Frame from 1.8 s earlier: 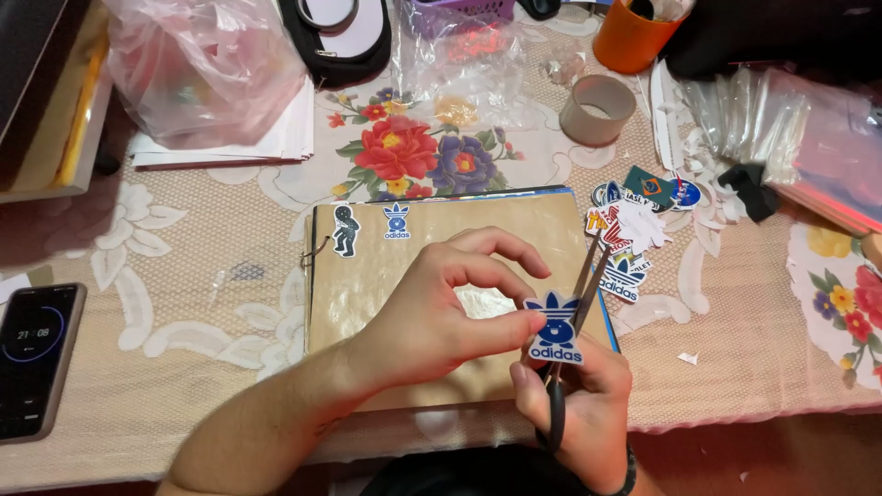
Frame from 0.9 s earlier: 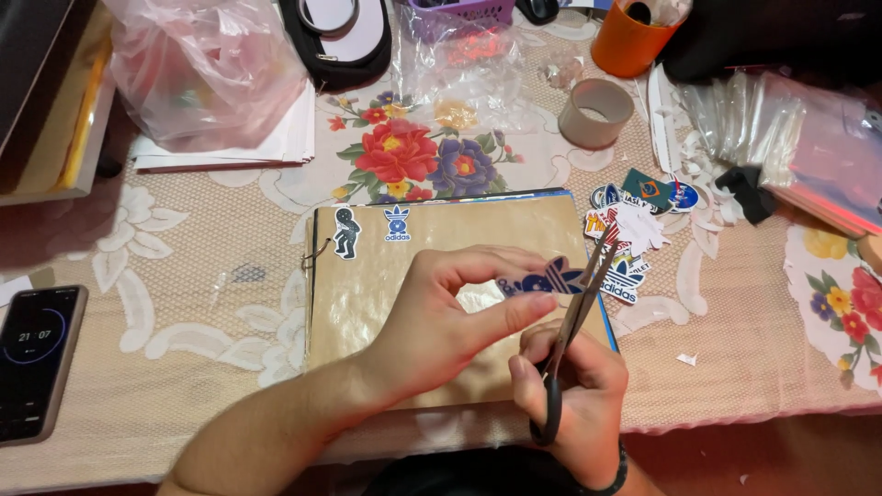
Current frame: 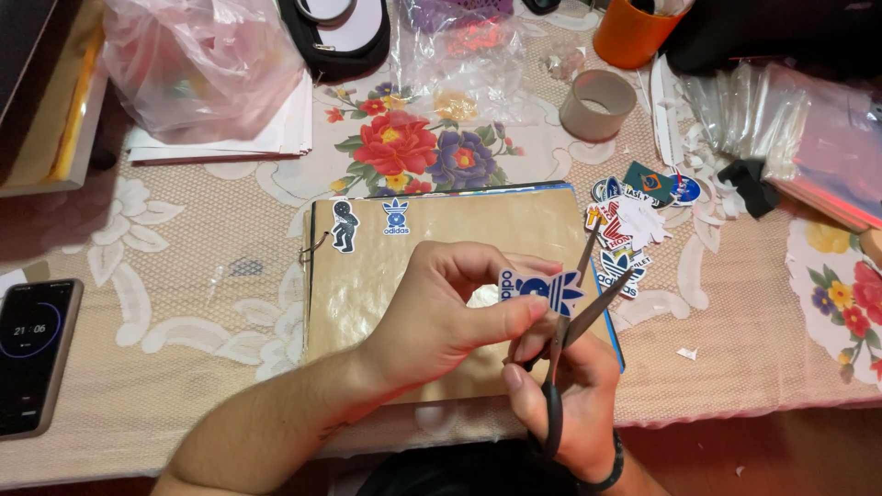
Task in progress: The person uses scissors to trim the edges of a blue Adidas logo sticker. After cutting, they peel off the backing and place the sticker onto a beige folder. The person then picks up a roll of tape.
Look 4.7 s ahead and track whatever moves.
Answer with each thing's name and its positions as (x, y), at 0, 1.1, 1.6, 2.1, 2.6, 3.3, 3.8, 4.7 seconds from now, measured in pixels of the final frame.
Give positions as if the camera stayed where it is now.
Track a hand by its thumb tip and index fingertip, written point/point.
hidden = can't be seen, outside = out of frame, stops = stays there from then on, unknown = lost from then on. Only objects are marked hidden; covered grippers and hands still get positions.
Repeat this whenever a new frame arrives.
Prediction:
blue Adidas-style logo sticker: (542, 289) (540, 292) (541, 290) (538, 297) (535, 288) (493, 288) (495, 286) (524, 301)
black-handled scissors: (558, 342) (553, 346) (551, 346) (550, 344) (548, 337) (511, 330) (517, 329) (541, 314)
left hand: (544, 307)/(530, 309) (541, 302)/(537, 293) (542, 302)/(541, 292) (543, 307)/(535, 307) (504, 289)/(501, 272) (490, 266)/(480, 266) (496, 267)/(482, 269) (513, 313)/(500, 317)
right hand: (511, 364)/(525, 365) (508, 376)/(525, 378) (505, 375)/(525, 382) (505, 376)/(523, 376) (501, 366)/(525, 371) (474, 361)/(492, 358) (476, 362)/(496, 358) (497, 337)/(509, 338)

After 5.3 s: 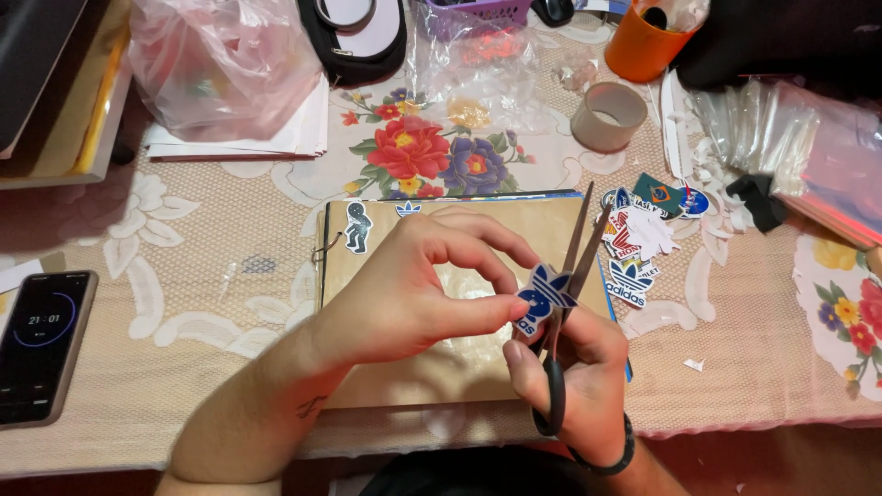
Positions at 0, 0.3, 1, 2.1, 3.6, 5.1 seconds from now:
blue Adidas-style logo sticker: (542, 300) (533, 290) (498, 275) (526, 273) (520, 288) (541, 311)
black-handled scissors: (558, 320) (557, 320) (528, 339) (548, 328) (534, 334) (557, 325)
left hand: (527, 307)/(514, 311) (516, 289)/(506, 292) (505, 257)/(493, 261) (534, 288)/(533, 275) (531, 283)/(527, 276) (542, 322)/(530, 318)
right hand: (510, 342)/(531, 350) (507, 348)/(529, 356) (484, 373)/(508, 381) (500, 360)/(518, 361) (492, 366)/(510, 366) (508, 352)/(527, 358)

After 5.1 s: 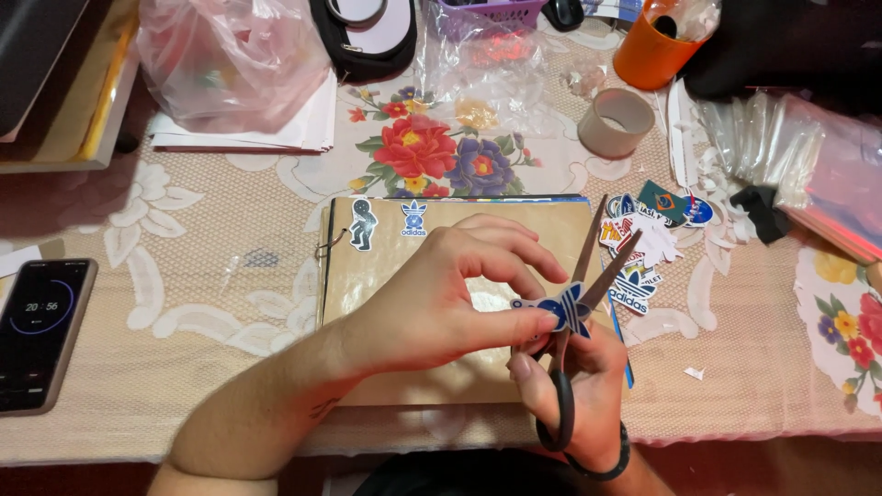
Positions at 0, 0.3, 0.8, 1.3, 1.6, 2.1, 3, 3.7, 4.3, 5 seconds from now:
blue Adidas-style logo sticker: (554, 313) (553, 314) (553, 308) (552, 301) (541, 288) (534, 277) (527, 275) (546, 262) stops
black-handled scissors: (566, 328) (566, 328) (563, 328) (561, 327) (560, 330) (559, 332) (627, 363) (549, 331) stops
left hand: (555, 325)/(542, 319) (554, 324)/(540, 320) (547, 315)/(539, 313) (543, 307)/(536, 303) (537, 285)/(526, 283) (551, 296)/(544, 288) (555, 293)/(550, 281) (544, 285)/(532, 291) (544, 288)/(534, 293) (548, 292)/(540, 299)
right hand: (516, 353)/(534, 360) (518, 351)/(531, 359) (513, 350)/(531, 362) (514, 350)/(531, 358) (514, 355)/(534, 361) (509, 356)/(530, 368) (565, 374)/(566, 379) (496, 362)/(520, 366) (496, 354)/(520, 358) (498, 352)/(522, 359)

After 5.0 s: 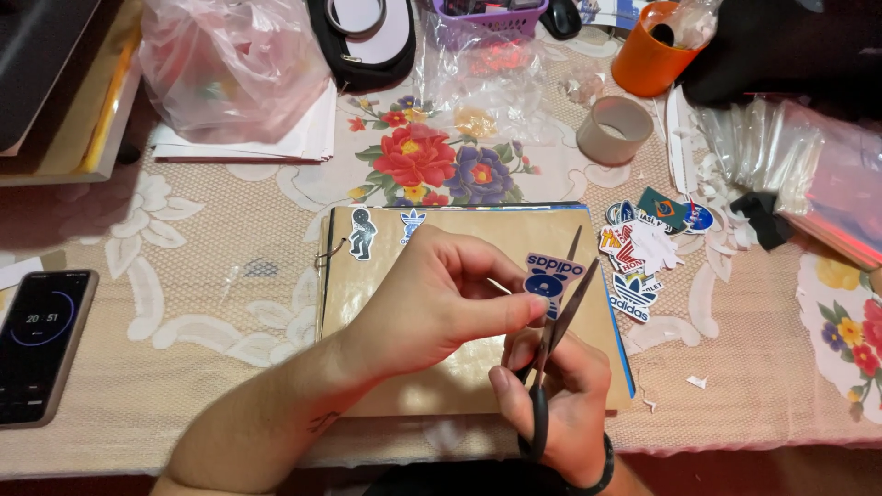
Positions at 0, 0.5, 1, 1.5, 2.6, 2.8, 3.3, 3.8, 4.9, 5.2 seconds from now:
blue Adidas-style logo sticker: (549, 284) (553, 283) (559, 283) (558, 284) (556, 286) (555, 286) (552, 291) (551, 299) (542, 309) (541, 308)
left hand: (546, 310)/(538, 318) (544, 309)/(540, 306) (544, 305)/(542, 302) (545, 302)/(541, 305) (541, 303)/(543, 300) (534, 295)/(539, 296) (537, 304)/(539, 312) stops

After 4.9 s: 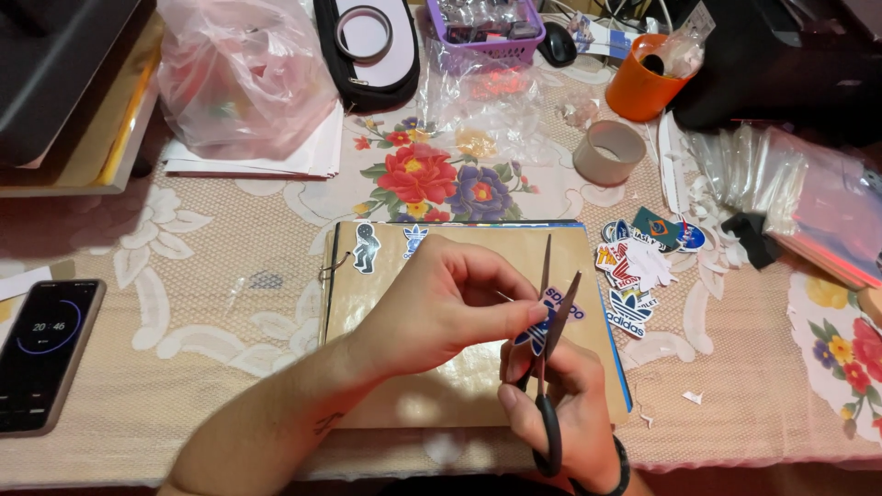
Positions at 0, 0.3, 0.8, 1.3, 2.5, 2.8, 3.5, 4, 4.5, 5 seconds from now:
blue Adidas-style logo sticker: (544, 320) (544, 319) (551, 320) (548, 321) (550, 320) (549, 331) (541, 333) (533, 338) (528, 346) (528, 348)
left hand: (541, 313)/(540, 315) (542, 313)/(541, 317) (545, 327)/(541, 341) (545, 327)/(537, 343) (549, 316)/(551, 318) (551, 325)/(556, 323) (546, 329)/(553, 320) (541, 316)/(542, 316) (546, 325)/(546, 327) (545, 327)/(546, 331)

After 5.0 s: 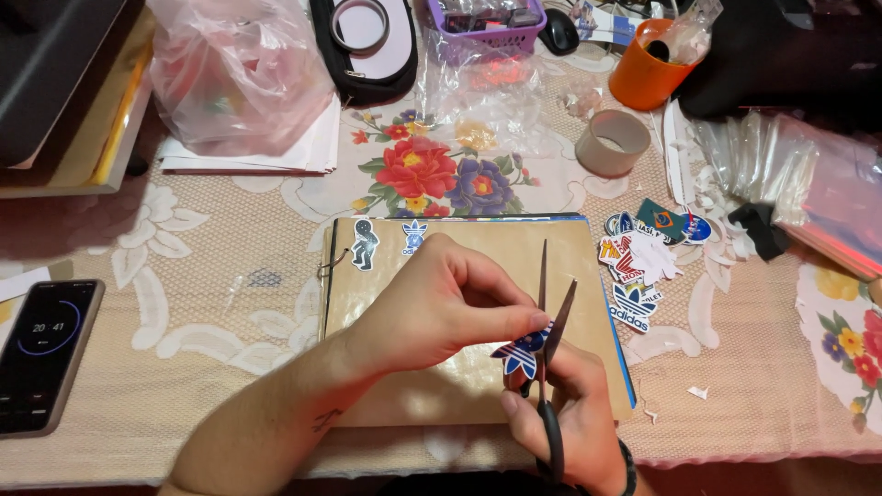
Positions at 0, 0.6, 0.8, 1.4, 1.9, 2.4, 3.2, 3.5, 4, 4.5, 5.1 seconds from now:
blue Adidas-style logo sticker: (525, 344) (527, 344) (529, 345) (561, 344) (563, 345) (553, 342) (547, 344) (548, 349) (549, 349) (558, 350) (567, 352)
black-handled scissors: (542, 364) (542, 363) (544, 364) (564, 355) (562, 355) (557, 352) (553, 353) (554, 353) (556, 352) stops
left hand: (543, 322)/(544, 327) (545, 319)/(544, 326) (546, 322)/(544, 327) (556, 330)/(560, 338) (557, 332)/(555, 344) (554, 316)/(554, 328) (550, 319)/(553, 321) (553, 324)/(557, 332) (554, 325)/(557, 333) (557, 327)/(559, 336) (554, 338)/(555, 333)
right hand: (503, 391)/(520, 390) (505, 390)/(521, 390) (506, 391)/(521, 389) (518, 379)/(532, 384) (516, 376)/(533, 384) (512, 379)/(525, 387) (512, 381)/(524, 387) (512, 381)/(529, 390) (512, 379)/(522, 382) (512, 376)/(527, 382) (515, 370)/(530, 379)

